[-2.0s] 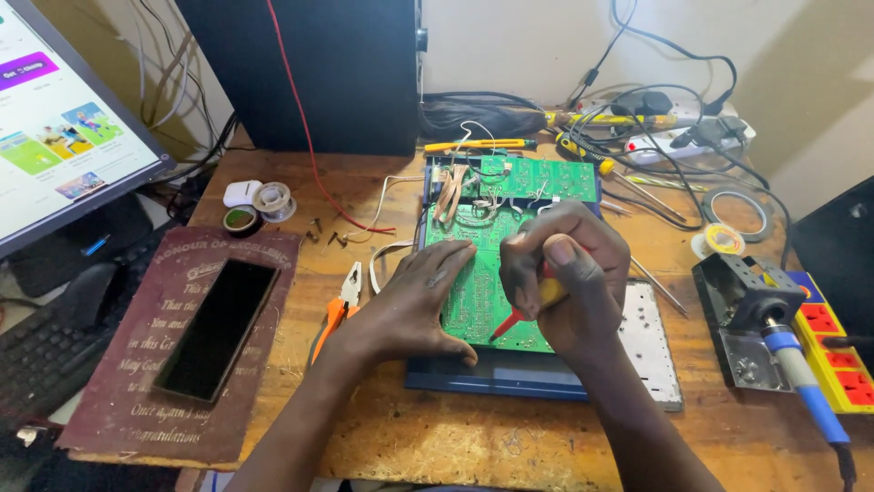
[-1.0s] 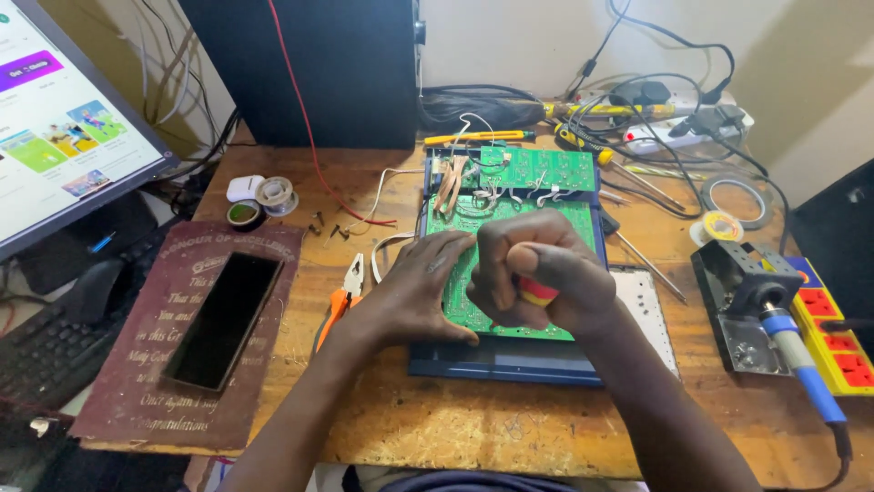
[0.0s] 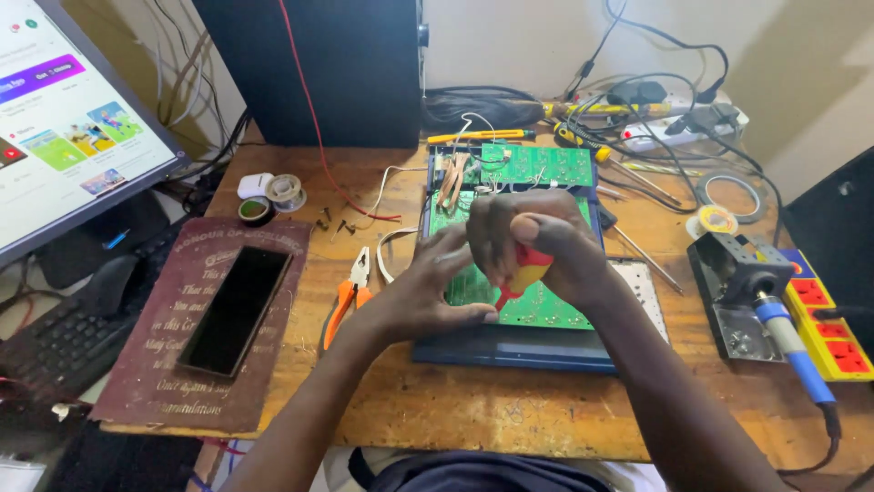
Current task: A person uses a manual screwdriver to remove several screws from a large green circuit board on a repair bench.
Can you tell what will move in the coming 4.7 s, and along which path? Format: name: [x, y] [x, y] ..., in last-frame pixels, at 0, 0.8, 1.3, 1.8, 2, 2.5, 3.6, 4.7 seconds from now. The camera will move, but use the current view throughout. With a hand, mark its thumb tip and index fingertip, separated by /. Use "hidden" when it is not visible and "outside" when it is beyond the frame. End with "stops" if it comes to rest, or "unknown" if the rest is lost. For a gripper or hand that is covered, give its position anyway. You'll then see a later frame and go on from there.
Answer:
red and yellow screwdriver: [522, 275] [541, 261] [535, 260] [512, 249] [530, 257] [573, 240] [618, 219] [550, 245]
left hand: [500, 321]/[504, 249] [517, 299]/[518, 292] [513, 305]/[515, 301] [526, 322]/[529, 273] [519, 337]/[528, 271] [494, 318]/[491, 308] [499, 314]/[489, 308] [488, 310]/[494, 301]
right hand: [505, 231]/[497, 277] [520, 245]/[488, 207] [494, 260]/[491, 218] [478, 274]/[477, 218] [490, 272]/[495, 226] [534, 244]/[541, 193] [596, 188]/[609, 163] [510, 243]/[524, 213]

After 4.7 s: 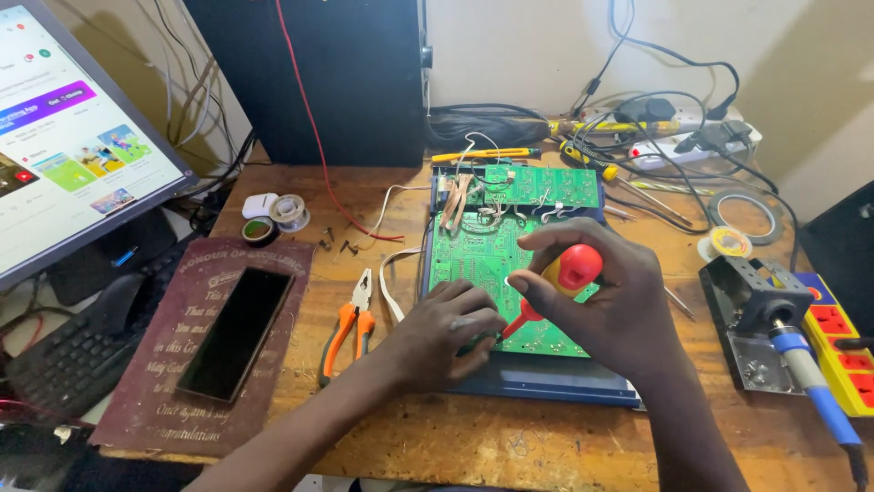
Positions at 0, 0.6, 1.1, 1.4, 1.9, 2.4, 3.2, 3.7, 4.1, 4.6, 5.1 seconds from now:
red and yellow screwdriver: [554, 284] [520, 296] [533, 293] [553, 280] [578, 270] [611, 259] [749, 222] [700, 226] [600, 244] [597, 244] [581, 239]
left hand: [492, 341]/[498, 332] [524, 349]/[521, 328] [527, 353]/[523, 293] [490, 348]/[499, 337] [498, 339]/[491, 331] [505, 347]/[492, 337] [658, 358]/[654, 333] [571, 330]/[579, 294] [462, 358]/[474, 247] [464, 359]/[460, 235] [453, 354]/[446, 224]
right hand: [512, 281]/[527, 249] [497, 302]/[494, 248] [489, 296]/[488, 243] [512, 278]/[518, 224] [542, 262]/[549, 206] [582, 244]/[591, 195] [719, 173]/[740, 149] [682, 182]/[699, 168] [592, 199]/[602, 185] [601, 197]/[609, 186] [591, 192]/[601, 182]

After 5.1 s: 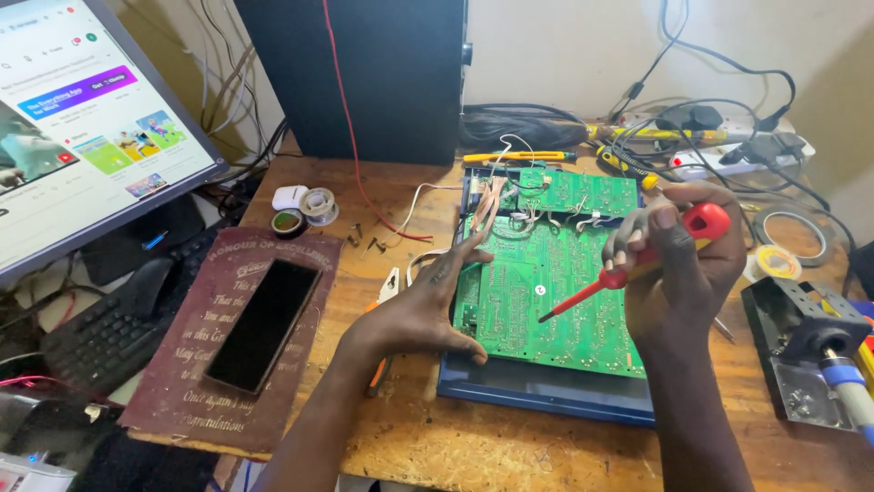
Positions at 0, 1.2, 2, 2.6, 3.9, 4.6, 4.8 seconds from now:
red and yellow screwdriver: [642, 261] [494, 191] [483, 193] [481, 194] [458, 191] [466, 188] [469, 186]
left hand: [488, 367]/[486, 232] [458, 275]/[469, 244] [473, 248]/[476, 229] [479, 249]/[478, 239] [482, 234]/[473, 230] [503, 241]/[468, 225] [483, 229]/[481, 224]
right hand: [658, 212]/[667, 201] [464, 159]/[480, 152] [487, 116]/[468, 158] [482, 109]/[476, 179] [455, 99]/[426, 149] [428, 141]/[441, 152] [426, 143]/[443, 150]

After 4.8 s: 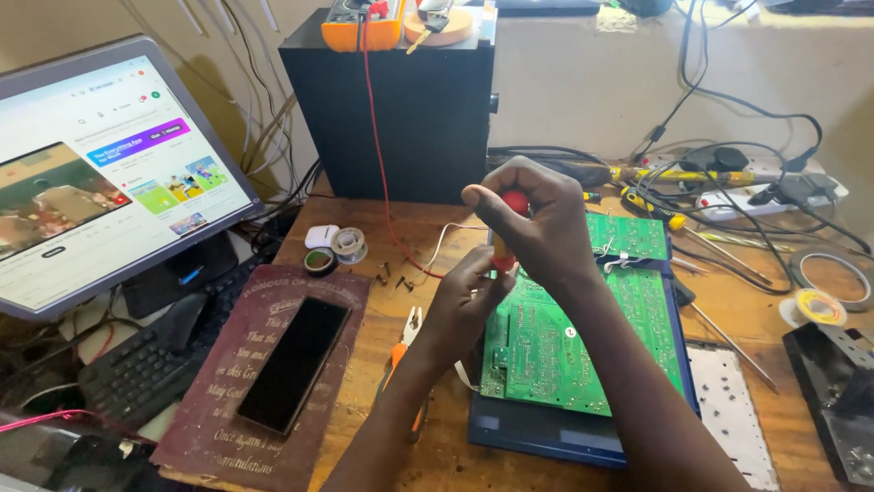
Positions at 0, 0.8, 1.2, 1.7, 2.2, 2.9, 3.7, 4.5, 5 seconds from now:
red and yellow screwdriver: [508, 236] [517, 236] [517, 232] [546, 228] [585, 218] outside [685, 240] [530, 329] [532, 349]
left hand: [518, 275]/[515, 269] [542, 286]/[507, 260] [526, 281]/[514, 275] [502, 311]/[499, 303] [506, 304]/[492, 304] [735, 417]/[749, 415] [545, 295]/[558, 294] [513, 386]/[515, 375] [496, 389]/[499, 315]
right hand: [467, 196]/[482, 202] [471, 198]/[486, 201] [475, 184]/[484, 188] [509, 158]/[521, 160] [563, 131]/[571, 137] [826, 152]/[834, 166] [693, 147]/[679, 163] [494, 283]/[489, 292] [490, 319]/[482, 313]

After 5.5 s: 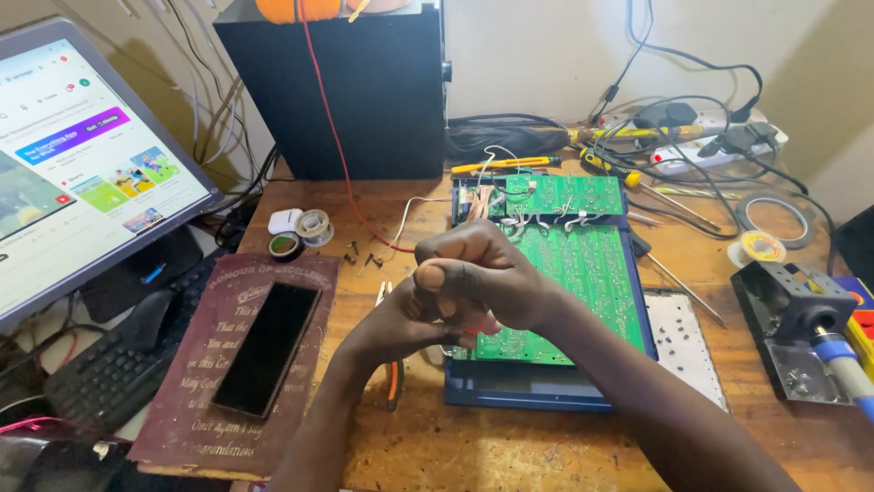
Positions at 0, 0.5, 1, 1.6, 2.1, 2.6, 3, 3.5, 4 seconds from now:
red and yellow screwdriver: [468, 328] [477, 296] [483, 312] [498, 306] [478, 316] [475, 310] [485, 308] [491, 283] [554, 245]
left hand: [477, 349]/[478, 322] [490, 346]/[493, 324] [490, 351]/[498, 311] [498, 352]/[494, 330] [478, 354]/[483, 322] [480, 344]/[482, 335] [478, 345]/[479, 331] [492, 354]/[478, 320] [462, 359]/[465, 360]
right hand: [423, 273]/[441, 312] [447, 297]/[448, 275] [453, 375]/[422, 293] [449, 310]/[437, 264] [447, 360]/[424, 293] [477, 329]/[432, 294] [472, 329]/[444, 268] [470, 302]/[457, 224] [528, 252]/[549, 157]

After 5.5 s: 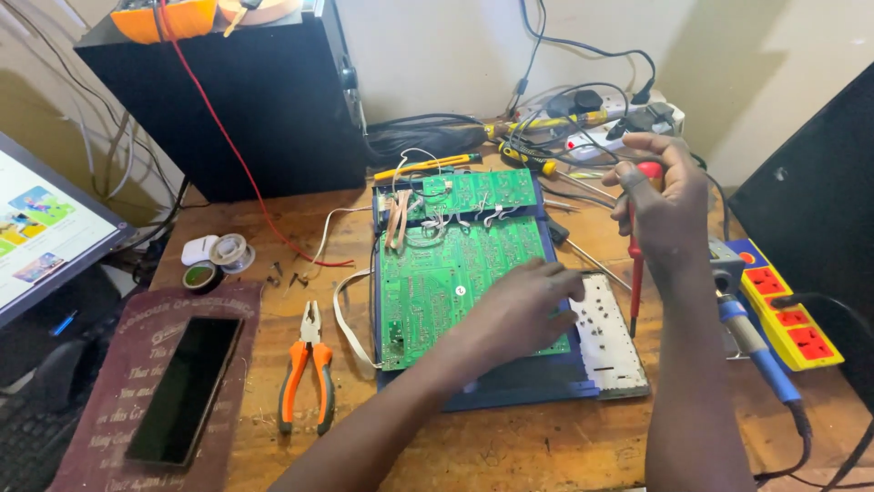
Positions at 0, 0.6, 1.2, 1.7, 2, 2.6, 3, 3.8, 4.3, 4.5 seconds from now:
red and yellow screwdriver: [639, 235] [581, 271] [591, 281] [595, 285] [591, 287] [590, 289] [553, 263] [555, 264] [556, 262] [554, 238]
left hand: [570, 319]/[577, 301] [383, 279]/[374, 265] [375, 274]/[371, 261] [428, 397]/[428, 272] [425, 384]/[424, 274] [415, 398]/[416, 271] [407, 395]/[405, 274] [411, 385]/[398, 288] [416, 395]/[409, 270] [415, 393]/[408, 267]
right hand: [623, 165]/[624, 142] [531, 250]/[539, 243] [538, 254]/[540, 247] [535, 253]/[543, 245] [532, 256]/[539, 246] [529, 257]/[539, 247] [504, 269]/[535, 245] [506, 271]/[537, 246] [505, 269]/[538, 245] [507, 244]/[534, 222]

